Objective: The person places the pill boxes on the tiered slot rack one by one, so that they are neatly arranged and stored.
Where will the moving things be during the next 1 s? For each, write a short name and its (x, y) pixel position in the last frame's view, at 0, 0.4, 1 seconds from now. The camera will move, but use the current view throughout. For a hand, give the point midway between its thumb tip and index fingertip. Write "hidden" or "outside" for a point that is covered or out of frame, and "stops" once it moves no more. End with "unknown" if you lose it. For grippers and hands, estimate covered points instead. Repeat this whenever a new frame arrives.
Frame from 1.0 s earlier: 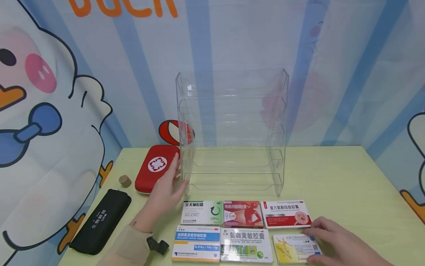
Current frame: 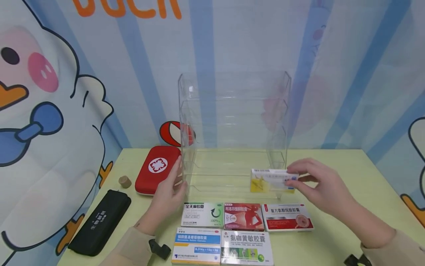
yellow and white pill box: (273, 181) (249, 118) (219, 75)
right hand: (281, 176) (258, 119) (229, 78)

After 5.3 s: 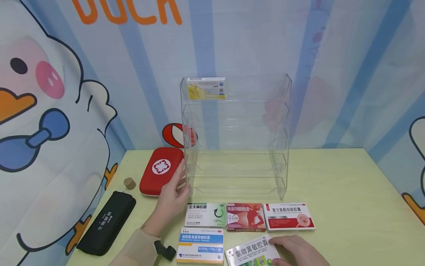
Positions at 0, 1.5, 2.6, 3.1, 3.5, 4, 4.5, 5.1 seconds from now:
white pill box with green picture strip: (254, 254) (267, 181) (264, 80) (265, 62) (265, 72) (264, 79) (262, 84) (262, 83)
right hand: (263, 243) (279, 177) (281, 83) (280, 66) (279, 75) (275, 79) stops

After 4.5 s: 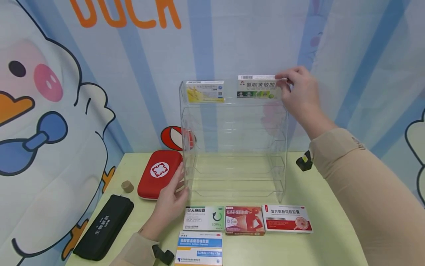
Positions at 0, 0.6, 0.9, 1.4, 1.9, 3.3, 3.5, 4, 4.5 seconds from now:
right hand: (272, 85) (274, 84) (273, 97) (237, 162) (213, 214) (209, 237) stops

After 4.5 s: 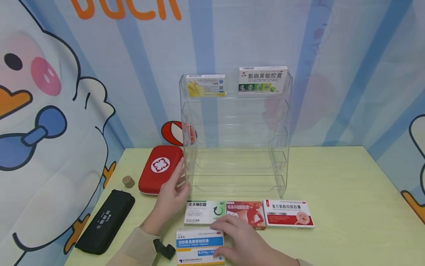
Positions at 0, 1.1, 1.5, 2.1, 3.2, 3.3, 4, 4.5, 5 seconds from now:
blue, white and orange pill box: (201, 247) (221, 169) (225, 128) (220, 101) (207, 110) stops
right hand: (209, 233) (233, 164) (237, 127) (232, 102) (220, 109) (220, 108) (228, 111) (238, 133) (253, 163)

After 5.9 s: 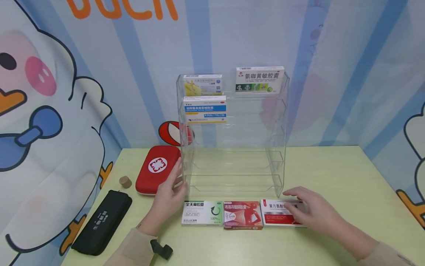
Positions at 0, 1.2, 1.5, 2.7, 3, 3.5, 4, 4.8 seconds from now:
white pill box with red stripe: (284, 213) (288, 213) (287, 210) (267, 130) (263, 117) (263, 95) (258, 99) (255, 108)
right hand: (277, 196) (290, 200) (293, 197) (279, 130) (277, 116) (277, 95) (270, 98) (265, 105)

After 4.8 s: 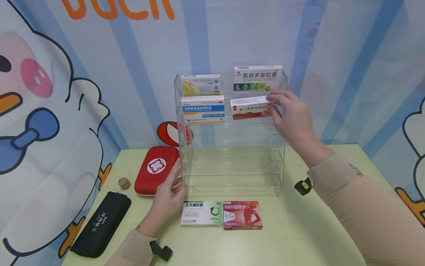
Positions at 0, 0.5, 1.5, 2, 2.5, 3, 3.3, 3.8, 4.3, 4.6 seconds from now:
right hand: (263, 104) (263, 106) (251, 135) (244, 168) (247, 195) (247, 200) (247, 204) stops

